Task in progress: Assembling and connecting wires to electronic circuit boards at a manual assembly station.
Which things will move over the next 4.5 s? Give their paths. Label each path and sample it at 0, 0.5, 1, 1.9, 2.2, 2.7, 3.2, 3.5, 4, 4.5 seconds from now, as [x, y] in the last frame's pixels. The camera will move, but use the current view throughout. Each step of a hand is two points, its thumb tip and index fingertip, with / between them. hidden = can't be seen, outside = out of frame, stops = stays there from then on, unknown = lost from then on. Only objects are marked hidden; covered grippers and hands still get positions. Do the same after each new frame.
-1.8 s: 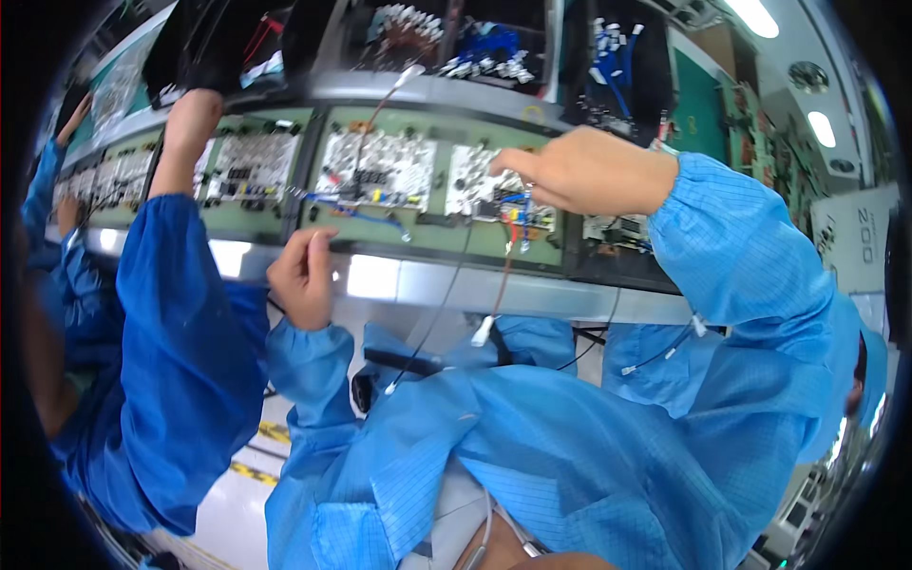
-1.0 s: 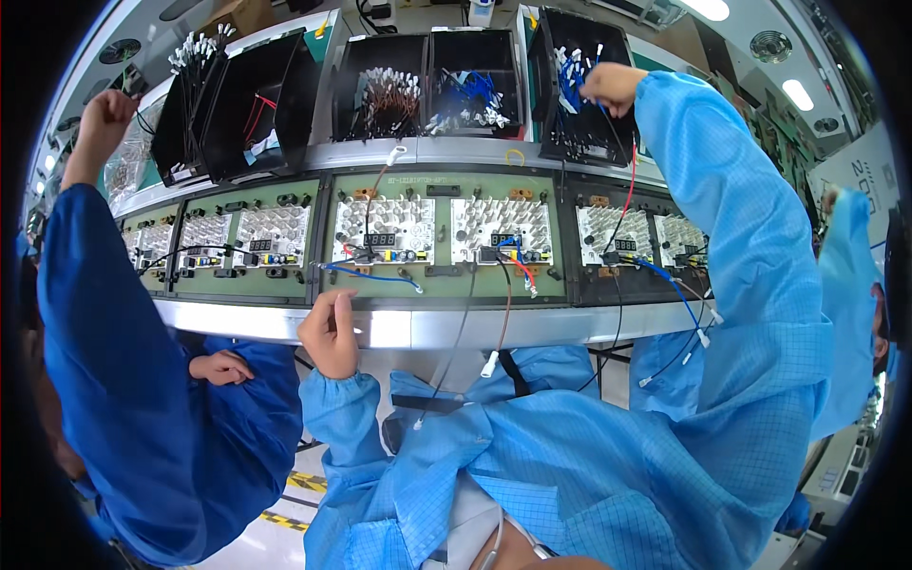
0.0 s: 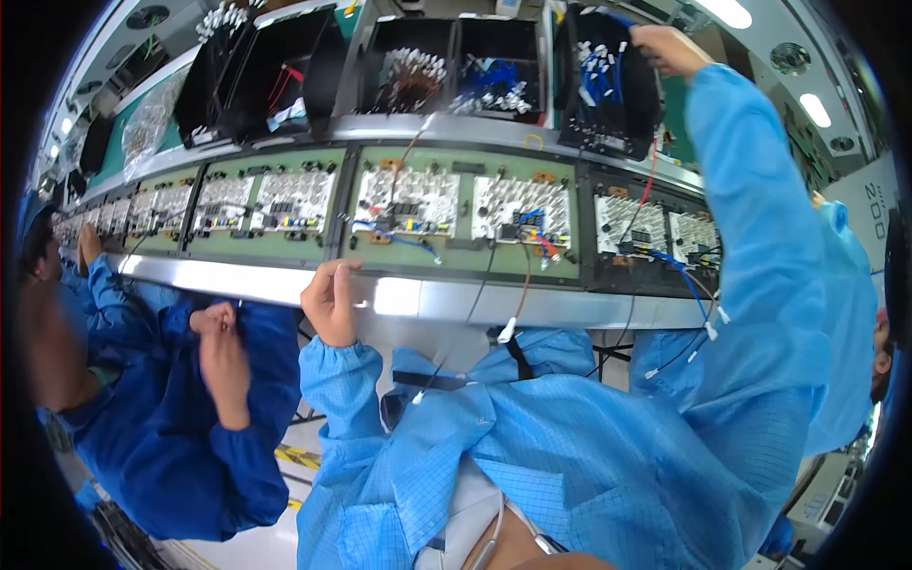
blue wire with white connector: [616, 17] [683, 377] [540, 294] [364, 288] [380, 290] [419, 269] [412, 257] [418, 268] [441, 266] [441, 266]
blue wire with white connector: [616, 17] [671, 387] [641, 281] [711, 335] [714, 340] [732, 328] [652, 225] [607, 205] [603, 200] [595, 261]
left hand: [341, 265]/[353, 263] [508, 378]/[522, 341] [474, 355]/[467, 346] [407, 245]/[404, 233] [418, 244]/[415, 229] [434, 231]/[430, 223] [406, 226]/[410, 207] [395, 245]/[399, 227] [387, 241]/[390, 231] [379, 241]/[384, 232]
right hand: [630, 31]/[640, 47] [662, 392]/[662, 383] [541, 345]/[553, 328] [678, 322]/[675, 323] [683, 329]/[680, 324] [679, 307]/[684, 303] [600, 223]/[593, 220] [574, 221]/[572, 217] [581, 215]/[578, 212] [576, 246]/[574, 218]

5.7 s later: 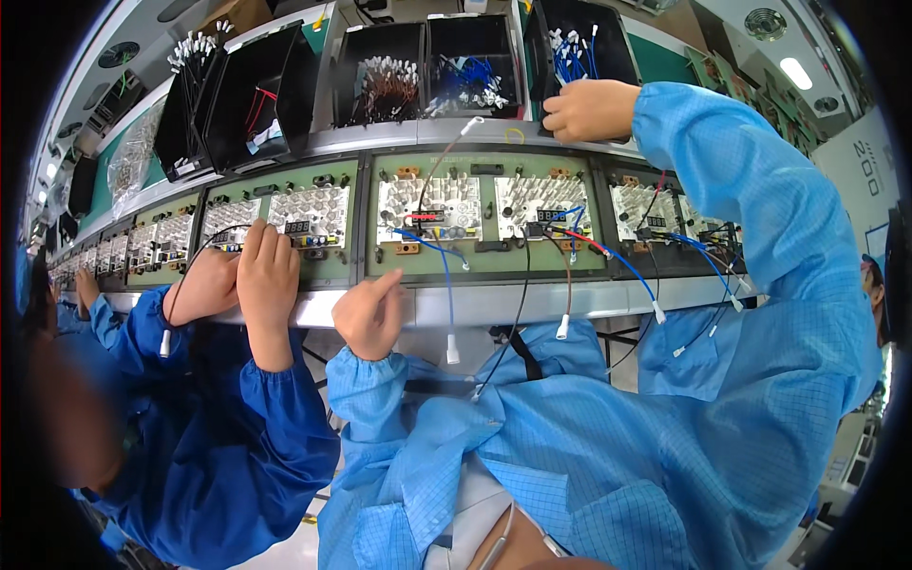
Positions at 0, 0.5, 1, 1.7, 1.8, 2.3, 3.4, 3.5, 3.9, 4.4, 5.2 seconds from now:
small metal spring: hidden hidden hidden [552, 134] [536, 150] [484, 183] hidden hidden hidden hidden hidden
left hand: [388, 281]/[393, 270] [371, 279]/[375, 268] [367, 283]/[372, 272] [374, 294]/[379, 282] [373, 295]/[377, 282] [394, 297]/[397, 280] [398, 296]/[399, 282] unknown
right hand: [578, 131]/[578, 129] [679, 61]/[672, 52] [679, 153]/[671, 137] [587, 106]/[572, 99] [560, 131]/[545, 124] [493, 183]/[485, 175] [503, 202]/[490, 201] [504, 203]/[491, 202] [510, 205]/[496, 204] [515, 202]/[498, 205] [694, 124]/[692, 115]

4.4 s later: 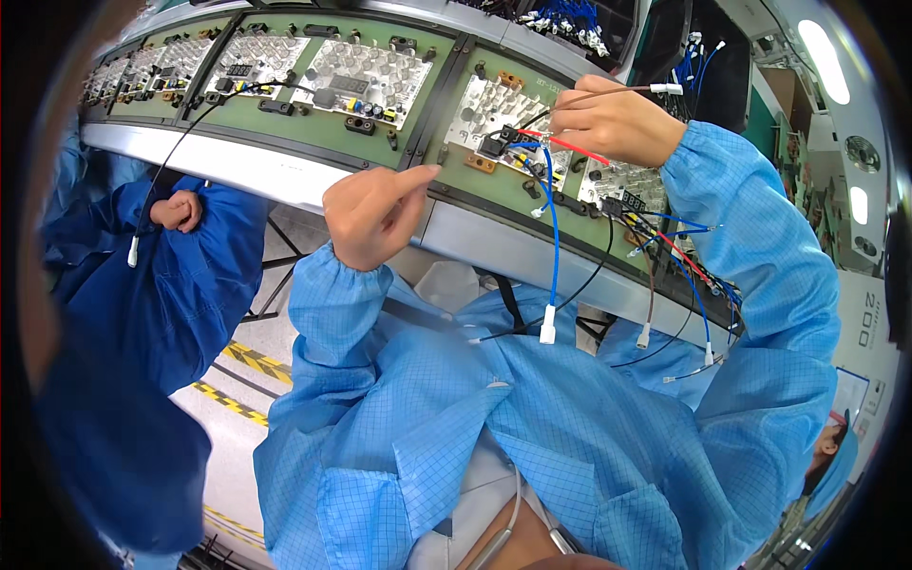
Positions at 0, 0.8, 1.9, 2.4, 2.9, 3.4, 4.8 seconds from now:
small metal spring: hidden hidden hidden [574, 462] [622, 474] [651, 349] hidden
small metal spring: hidden hidden hidden [565, 463] [554, 455] [454, 299] [419, 207]
left hand: [413, 185]/[430, 167] [388, 157]/[413, 137] [448, 411]/[466, 413] [568, 483]/[587, 459] [548, 472]/[566, 447] [445, 313]/[449, 276] [415, 217]/[423, 184]
right hand: [582, 143]/[565, 137] [751, 169]/[753, 161] [740, 439]/[755, 426] [568, 450]/[585, 473] [608, 491]/[630, 462] [632, 360]/[678, 327] [723, 198]/[721, 185]

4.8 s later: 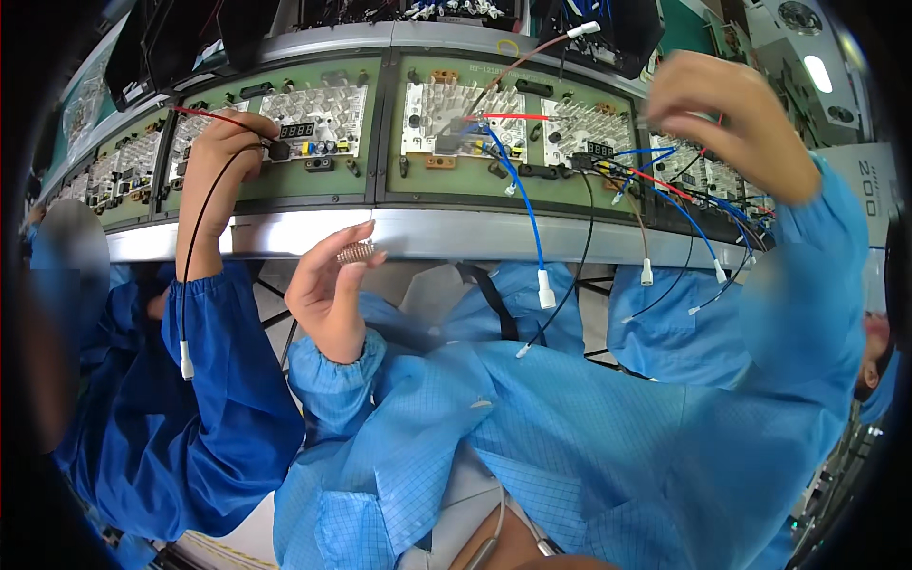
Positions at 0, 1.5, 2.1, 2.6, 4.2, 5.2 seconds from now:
small metal spring: [355, 252] [315, 248] hidden hidden hidden hidden
left hand: [355, 262]/[350, 229] [309, 258]/[303, 229] unknown
right hand: [675, 126]/[668, 111] [544, 155]/[532, 148] [551, 156]/[535, 149] [535, 154]/[520, 155] [742, 427]/[760, 405] unknown

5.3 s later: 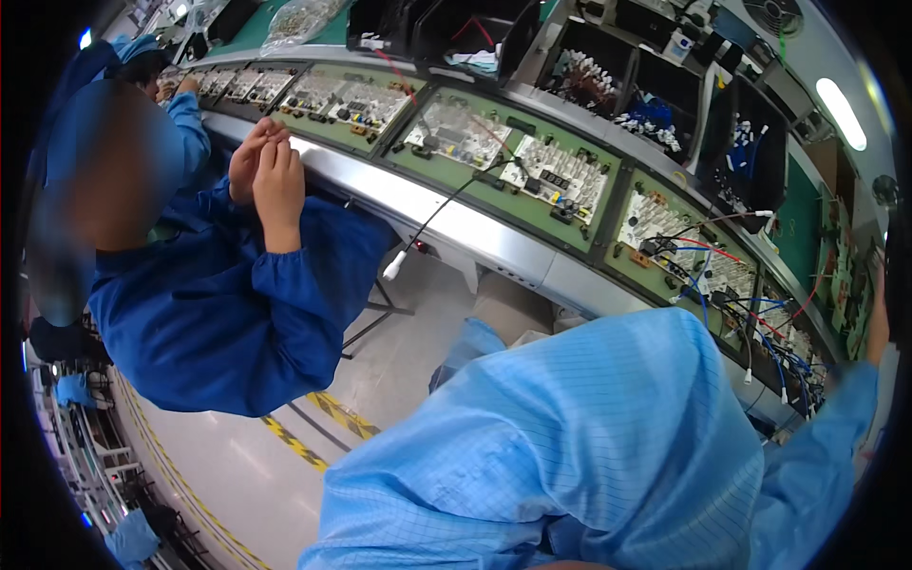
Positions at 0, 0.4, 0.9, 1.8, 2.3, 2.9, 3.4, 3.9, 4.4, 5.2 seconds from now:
left hand: [184, 286]/[178, 269] [278, 151]/[270, 136] [258, 158]/[253, 150] outside outside [607, 409]/[612, 398] [542, 357]/[537, 359] [560, 339]/[564, 343] [562, 346]/[567, 351] [625, 343]/[633, 346]
right hand: [877, 260]/[877, 249] [808, 228]/[805, 224] [772, 230]/[770, 224] unknown

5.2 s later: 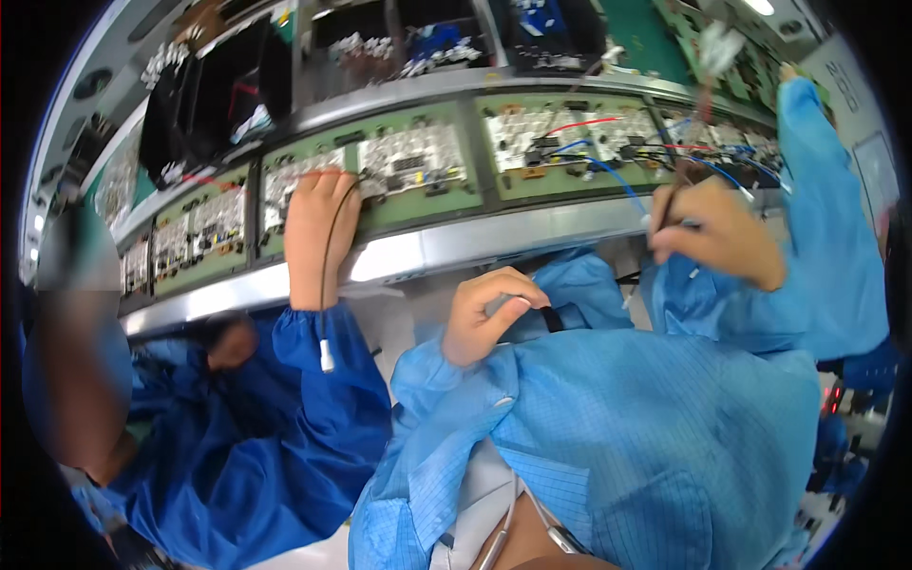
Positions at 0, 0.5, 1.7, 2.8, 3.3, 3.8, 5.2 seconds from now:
brown wire with white connector: [691, 142] [530, 233] [570, 128] [493, 110] [460, 133] [458, 142] [494, 173]
brown wire with white connector: [691, 142] [468, 289] [441, 261] [289, 412] [242, 276] [262, 251] [291, 233]
left hand: [526, 304]/[538, 301] [537, 296]/[548, 281] [488, 264]/[487, 264] [304, 341]/[309, 333] [284, 239]/[287, 227] [299, 227]/[305, 216] [313, 215]/[312, 211]
right hand: [658, 245]/[665, 243] [588, 332]/[589, 323] [577, 231]/[576, 227] [465, 155]/[464, 156] [456, 173]/[457, 178] [463, 174]/[464, 179] [704, 341]/[712, 333]

